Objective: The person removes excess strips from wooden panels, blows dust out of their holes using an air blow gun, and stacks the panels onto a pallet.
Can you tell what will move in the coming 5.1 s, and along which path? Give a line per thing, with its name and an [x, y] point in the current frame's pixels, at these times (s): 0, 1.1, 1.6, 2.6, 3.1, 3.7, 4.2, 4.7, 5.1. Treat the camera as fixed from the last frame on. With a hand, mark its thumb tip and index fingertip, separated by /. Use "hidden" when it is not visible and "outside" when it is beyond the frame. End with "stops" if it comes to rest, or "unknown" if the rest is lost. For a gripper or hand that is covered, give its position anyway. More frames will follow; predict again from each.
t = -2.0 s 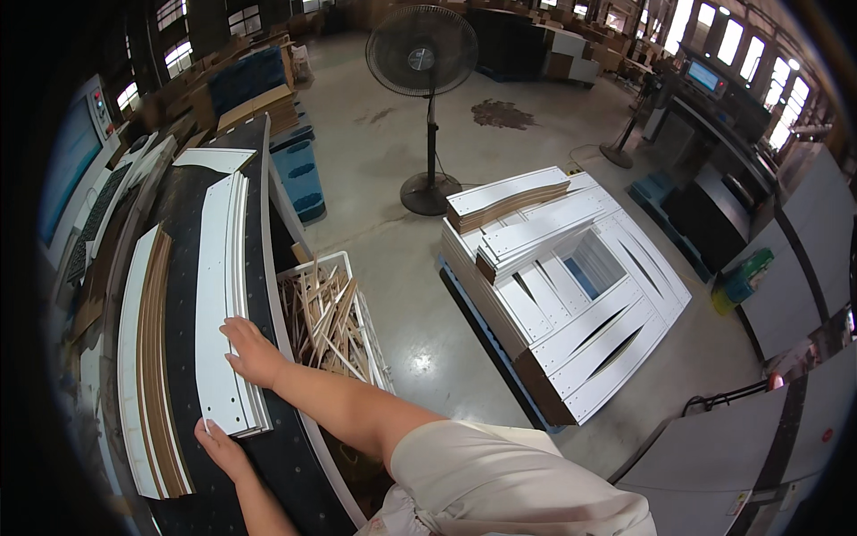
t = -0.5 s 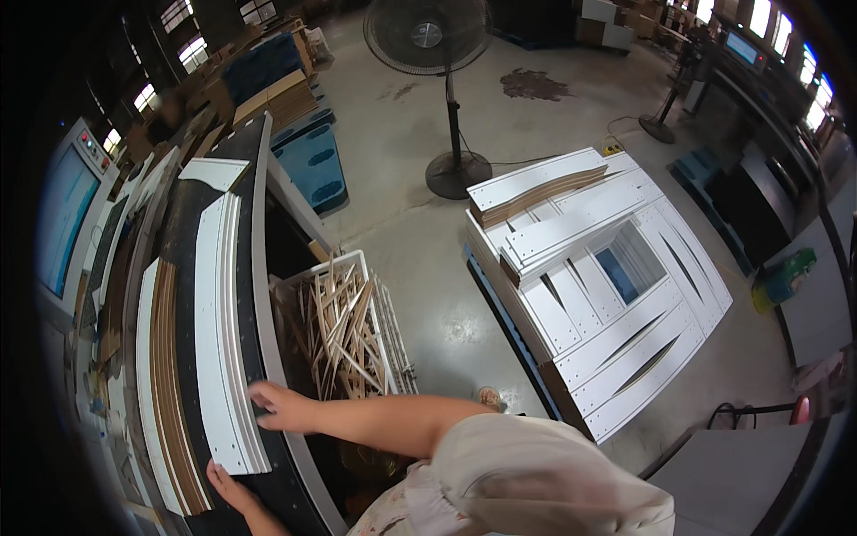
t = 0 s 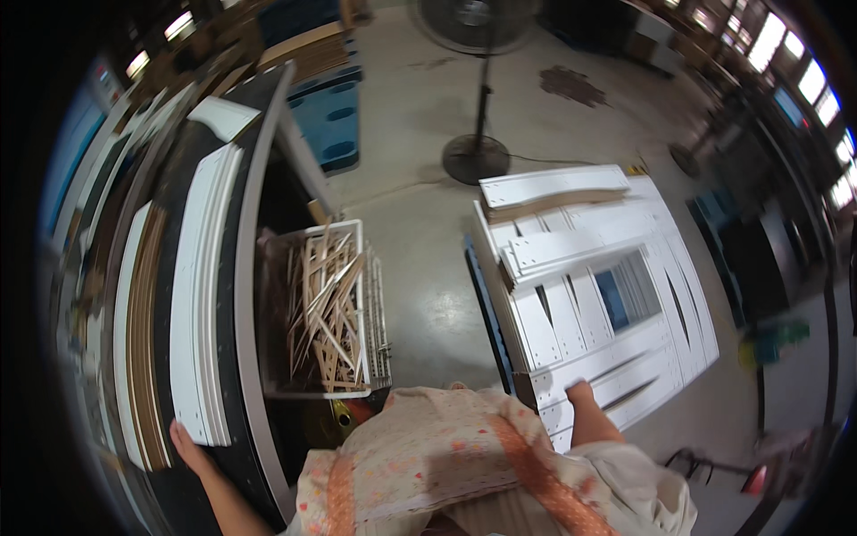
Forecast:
stack of curved white drilled panels: [198, 288] [219, 294] [227, 290] [215, 280] [218, 283] [221, 288] [229, 301] stops
left hand: [178, 425]/[178, 417] [200, 432]/[194, 427] [233, 449]/[222, 458] [251, 463]/[235, 467] [256, 467]/[239, 472] [253, 460]/[239, 466] [223, 455]/[222, 457] stops
right hand: [564, 389]/[571, 389] [323, 219]/[323, 220] [252, 141]/[252, 136] [256, 160]/[250, 152] [257, 159]/[253, 151] [259, 154]/[253, 148] [242, 146]/[248, 150] [246, 141]/[249, 145] [245, 141]/[248, 142]

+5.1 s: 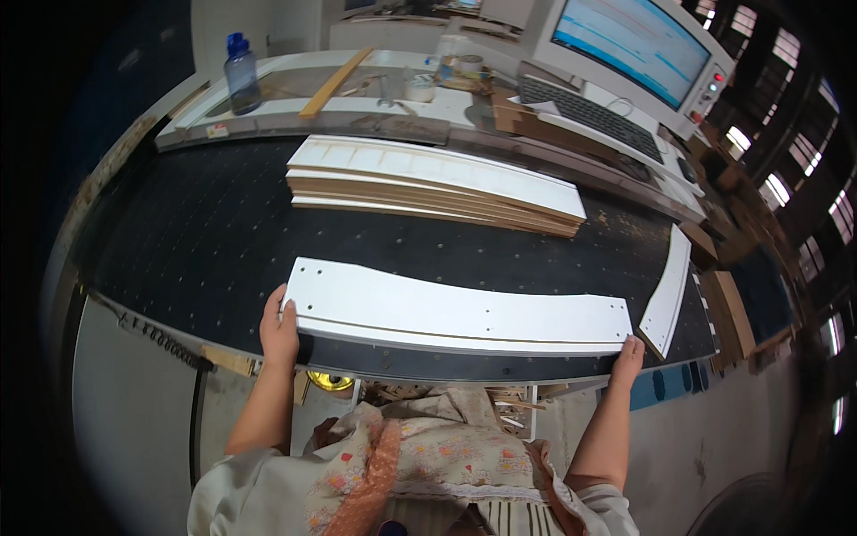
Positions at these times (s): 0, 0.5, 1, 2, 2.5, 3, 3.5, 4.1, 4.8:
stack of curved white drilled panels: [466, 316] [468, 330] [462, 330] [528, 428] outside outside outside outside outside
left hand: [289, 303]/[285, 287] [282, 299]/[280, 284] [286, 302]/[283, 285] [362, 251]/[375, 233] [451, 315]/[469, 296] [521, 445]/[534, 445] [510, 469]/[489, 464] [536, 470]/[519, 466] [502, 472]/[484, 470]
right hand: [632, 338]/[630, 337] [627, 357]/[625, 358] [624, 357]/[624, 358] [580, 472]/[583, 466] outside outside outside outside outside

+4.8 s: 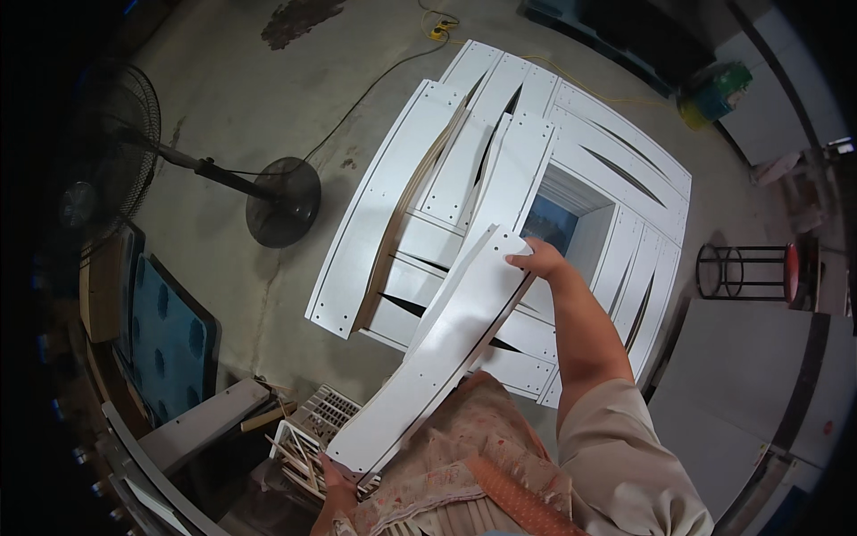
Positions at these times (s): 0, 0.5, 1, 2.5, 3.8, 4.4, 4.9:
stack of curved white drilled panels: [439, 351] [465, 300] [486, 248] [466, 269] stops
left hand: [320, 452]/[339, 447] [359, 415]/[383, 405] [392, 383]/[408, 375] outside outside stops
right hand: [507, 259]/[516, 251] [488, 279]/[500, 271] [479, 279]/[493, 261] [388, 431]/[392, 432] outside outside outside

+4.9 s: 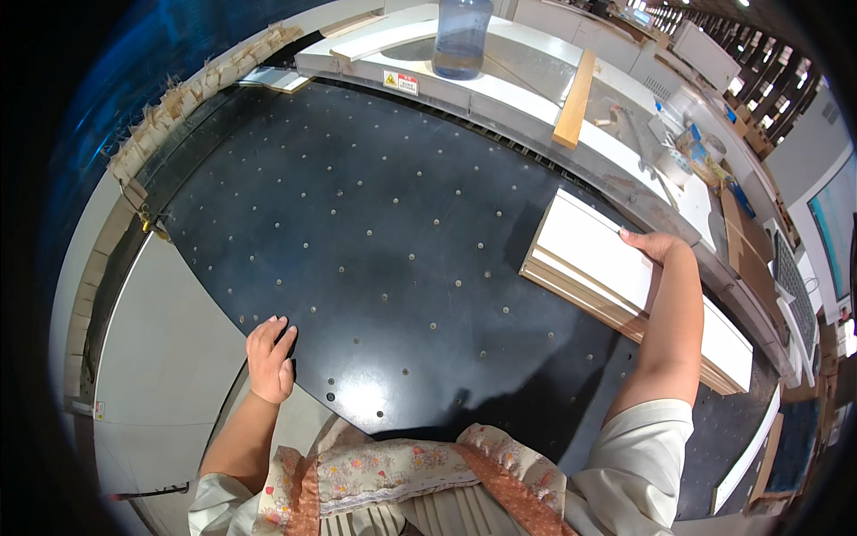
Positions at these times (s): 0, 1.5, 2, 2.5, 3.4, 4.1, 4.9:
stack of rectangular white panels: [637, 292] [623, 324] [623, 324] [623, 324] [623, 324] [632, 322] [623, 323]
curved white drilled panel: [276, 79] [276, 79] [276, 79] [321, 74] [330, 133] [309, 221] [270, 213]
rectangular white grooved panel: [645, 279] [637, 315] [637, 315] [637, 315] [637, 315] [645, 314] [399, 266]
left hand: [291, 359]/[292, 332] [268, 122]/[258, 106] [281, 100]/[270, 93] [334, 112]/[337, 98] [273, 141]/[269, 129] [307, 208]/[313, 178] [296, 235]/[322, 238]
right hand: [617, 236]/[624, 251] [361, 348]/[392, 318] [359, 353]/[394, 336] [349, 343]/[384, 325] [341, 328]/[370, 312] [512, 314]/[562, 307] [304, 293]/[331, 268]

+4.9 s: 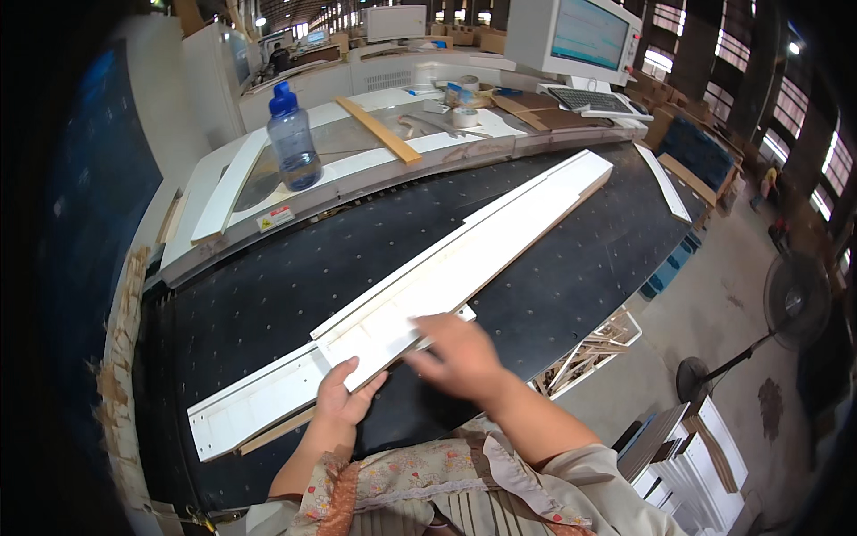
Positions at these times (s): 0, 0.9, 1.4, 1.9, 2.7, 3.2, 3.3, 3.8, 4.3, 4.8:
rectangular white grooved panel: [449, 279] [264, 347] [234, 303] [238, 276] [243, 261] [258, 259] [261, 255] [240, 269] stops
thin wooden offcut strip: [284, 427] [284, 427] [284, 427] [284, 427] [284, 427] [284, 427] [284, 427] [284, 427] [330, 416] [512, 280]
left hand: [353, 355]/[365, 344] [198, 441]/[204, 420] [254, 327]/[245, 304] [273, 282]/[274, 272] [244, 281]/[241, 273] [236, 285]/[236, 269] [236, 285]/[236, 268] [260, 300]/[255, 279] [338, 436]/[333, 411] [396, 417]/[403, 397]
right hand: [422, 354]/[423, 318] [354, 294]/[349, 291] [503, 352]/[509, 339] [500, 372]/[508, 359] [496, 381]/[499, 363] [486, 382]/[489, 364] [486, 381]/[491, 363] [481, 377]/[486, 361] [473, 391]/[473, 371] [526, 355]/[530, 342]

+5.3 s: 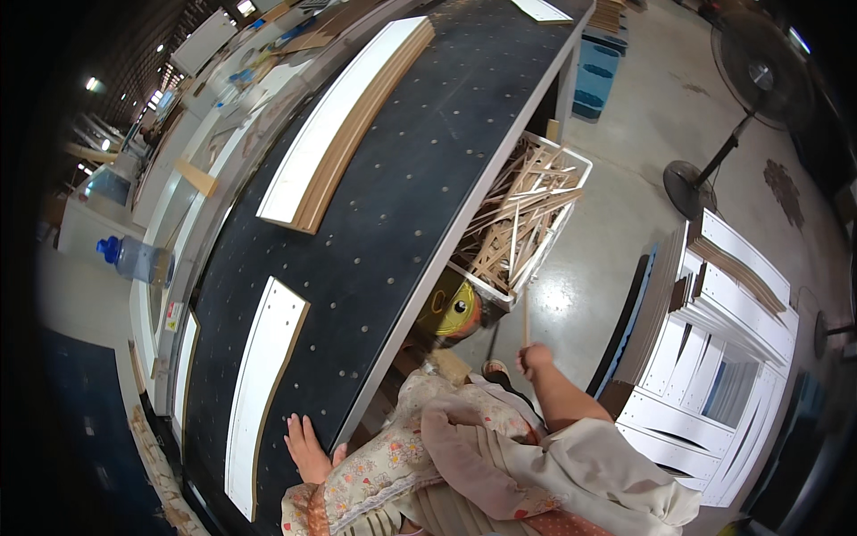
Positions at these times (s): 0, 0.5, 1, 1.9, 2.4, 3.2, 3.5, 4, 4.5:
curved white drilled panel: [257, 389] [257, 389] [257, 389] [270, 395] [252, 428] [237, 406] stops
thin wooden offcut strip: [526, 319] [476, 247] [474, 209] hidden hidden hidden hidden hidden hidden
left hand: [341, 452]/[304, 426] [339, 452]/[297, 424] [324, 436]/[291, 410] [280, 446]/[238, 417] [271, 442]/[235, 428] outside [286, 534]/[274, 528] outside [278, 534]/outside
right hand: [518, 347]/[517, 347] [479, 287]/[477, 279] [444, 250]/[447, 248] [530, 247]/[528, 239] [253, 409]/[216, 399] [239, 409]/[217, 391] [238, 402]/[209, 385] [238, 408]/[208, 393] [240, 407]/[208, 392]

